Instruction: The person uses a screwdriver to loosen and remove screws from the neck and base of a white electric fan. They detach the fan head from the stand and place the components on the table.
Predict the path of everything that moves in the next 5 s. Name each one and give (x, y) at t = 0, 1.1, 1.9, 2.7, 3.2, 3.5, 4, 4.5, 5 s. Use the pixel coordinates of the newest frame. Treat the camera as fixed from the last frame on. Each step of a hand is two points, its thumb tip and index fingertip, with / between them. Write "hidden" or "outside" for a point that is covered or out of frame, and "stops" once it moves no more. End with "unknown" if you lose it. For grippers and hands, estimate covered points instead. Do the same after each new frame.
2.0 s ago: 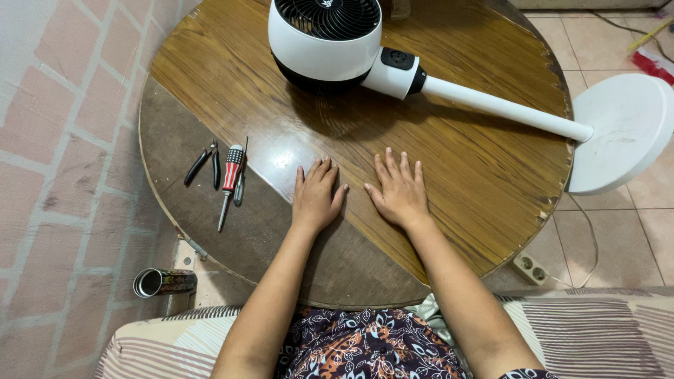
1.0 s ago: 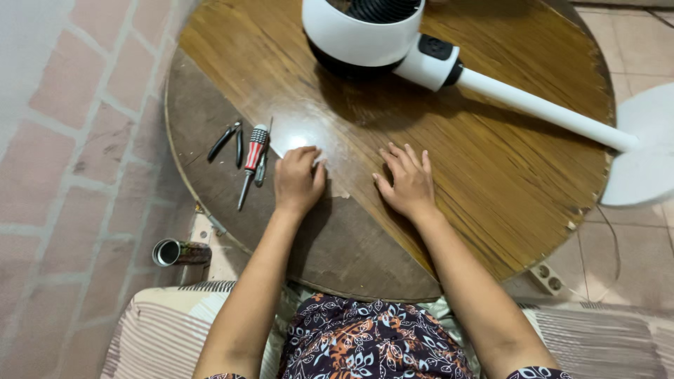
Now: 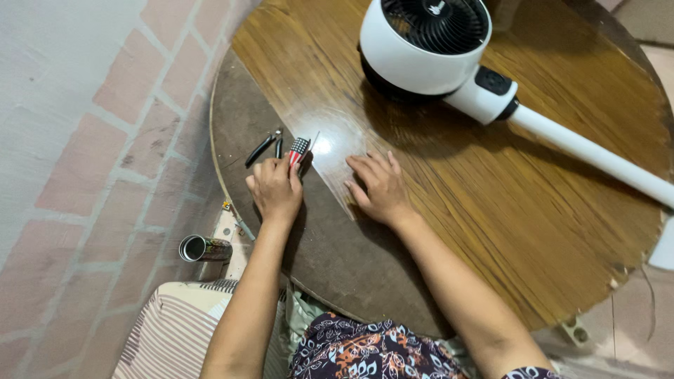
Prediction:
white pedestal fan: (524, 117) (524, 117) (526, 114) (480, 191) (472, 210) (476, 213) (478, 215) stops
screwdriver with American flag handle: (294, 161) (463, 146) (475, 141) (435, 189) (449, 203) (468, 209) (465, 228) (531, 206) (522, 203)
left hand: (295, 167)/(288, 155) (459, 150)/(461, 136) (469, 143)/(474, 130) (427, 192)/(435, 178) (441, 208)/(448, 191) (470, 222)/(476, 205) (462, 193)/(471, 180) (454, 198)/(468, 188) (456, 198)/(470, 190)
right hand: (347, 184)/(349, 159) (517, 152)/(540, 127) (525, 130)/(543, 118) (484, 206)/(497, 194) (465, 226)/(479, 200) (475, 205)/(471, 195) (496, 209)/(481, 209) (557, 196)/(572, 189) (507, 189)/(548, 196)

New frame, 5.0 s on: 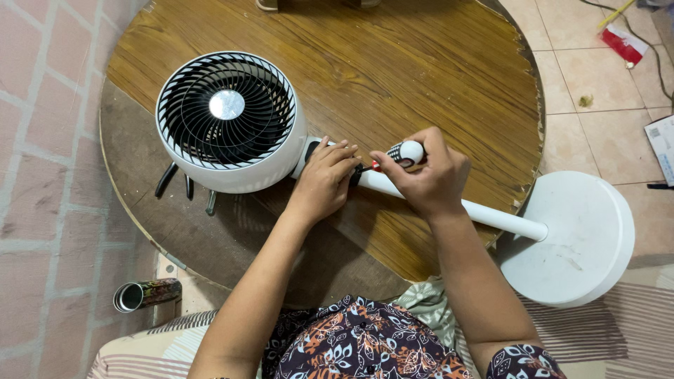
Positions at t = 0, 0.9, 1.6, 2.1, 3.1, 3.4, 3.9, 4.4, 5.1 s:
screwdriver with American flag handle: (390, 159) (375, 162) (368, 164) (367, 170) (372, 169) (367, 174) (372, 162) stops
left hand: (350, 171)/(359, 160) (356, 176)/(356, 170) (357, 178)/(357, 170) (355, 177)/(354, 171) (353, 177)/(351, 173) (353, 179)/(350, 172) (351, 177)/(353, 171) (352, 176)/(350, 171) (353, 178)/(361, 165)
right hand: (374, 150)/(407, 147) (366, 169)/(388, 149) (363, 175)/(391, 160) (359, 190)/(392, 165) (370, 154)/(401, 156) (374, 183)/(370, 176) (366, 165)/(373, 126) (377, 152)/(408, 156) (362, 182)/(377, 134)

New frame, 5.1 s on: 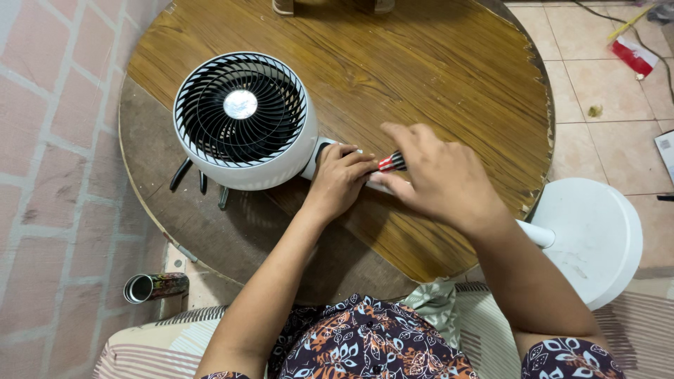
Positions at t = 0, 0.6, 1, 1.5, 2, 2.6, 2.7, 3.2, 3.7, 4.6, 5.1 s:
right hand: (379, 179)/(395, 132) (405, 182)/(380, 157) (377, 163)/(391, 138) (397, 184)/(384, 159) (388, 164)/(402, 149) (387, 158)/(425, 139) (386, 150)/(423, 152) (401, 180)/(379, 162) (387, 174)/(395, 151) (399, 177)/(378, 145) (389, 172)/(391, 144)

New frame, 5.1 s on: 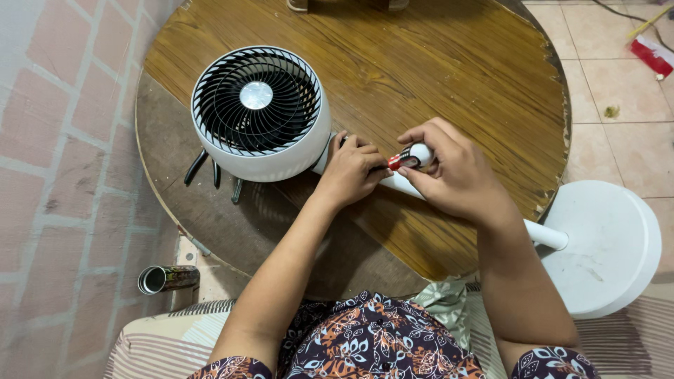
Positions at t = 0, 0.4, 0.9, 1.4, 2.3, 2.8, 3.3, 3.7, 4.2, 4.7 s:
screwdriver with American flag handle: (399, 161) (403, 155) (400, 160) (406, 159) (407, 163) (408, 167) (403, 171) (408, 168) (406, 173) (412, 170)
right hand: (402, 170)/(405, 142) (391, 169)/(415, 113) (413, 169)/(398, 146) (401, 161)/(423, 142) (418, 169)/(416, 149) (413, 159)/(440, 165) (416, 184)/(400, 153) (412, 164)/(424, 158) (407, 189)/(404, 154) (424, 156)/(449, 164)

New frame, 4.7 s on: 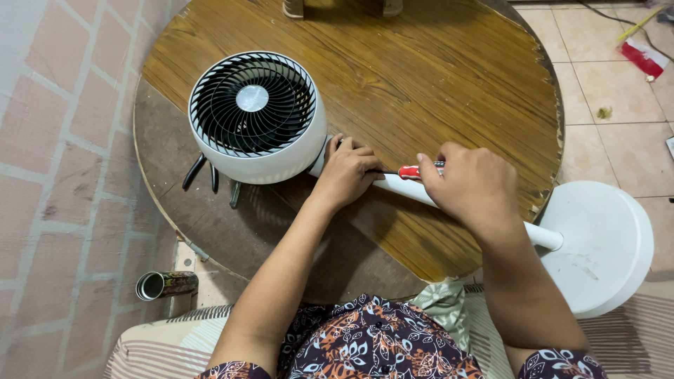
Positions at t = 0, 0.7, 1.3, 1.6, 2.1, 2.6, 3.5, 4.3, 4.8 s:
right hand: (420, 158)/(446, 166) (393, 167)/(423, 139) (409, 178)/(413, 150) (399, 174)/(434, 156) (417, 185)/(407, 161) (406, 168)/(429, 166) (405, 182)/(413, 167) (412, 165)/(432, 168) (401, 177)/(421, 139)

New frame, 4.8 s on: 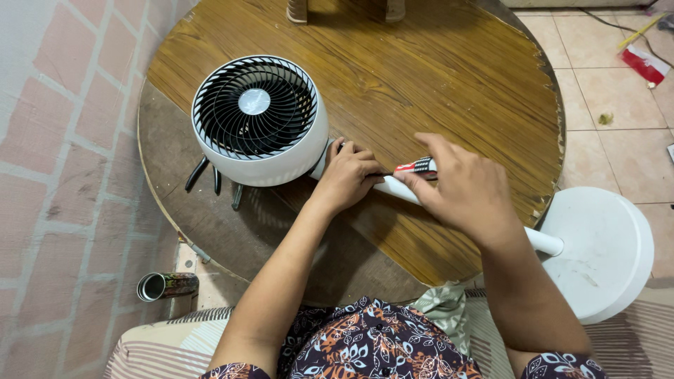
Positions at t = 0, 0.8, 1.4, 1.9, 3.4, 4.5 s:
right hand: (402, 176)/(421, 138) (402, 174)/(418, 131) (416, 183)/(406, 159) (412, 158)/(432, 152) (410, 170)/(425, 165) (418, 185)/(417, 171)

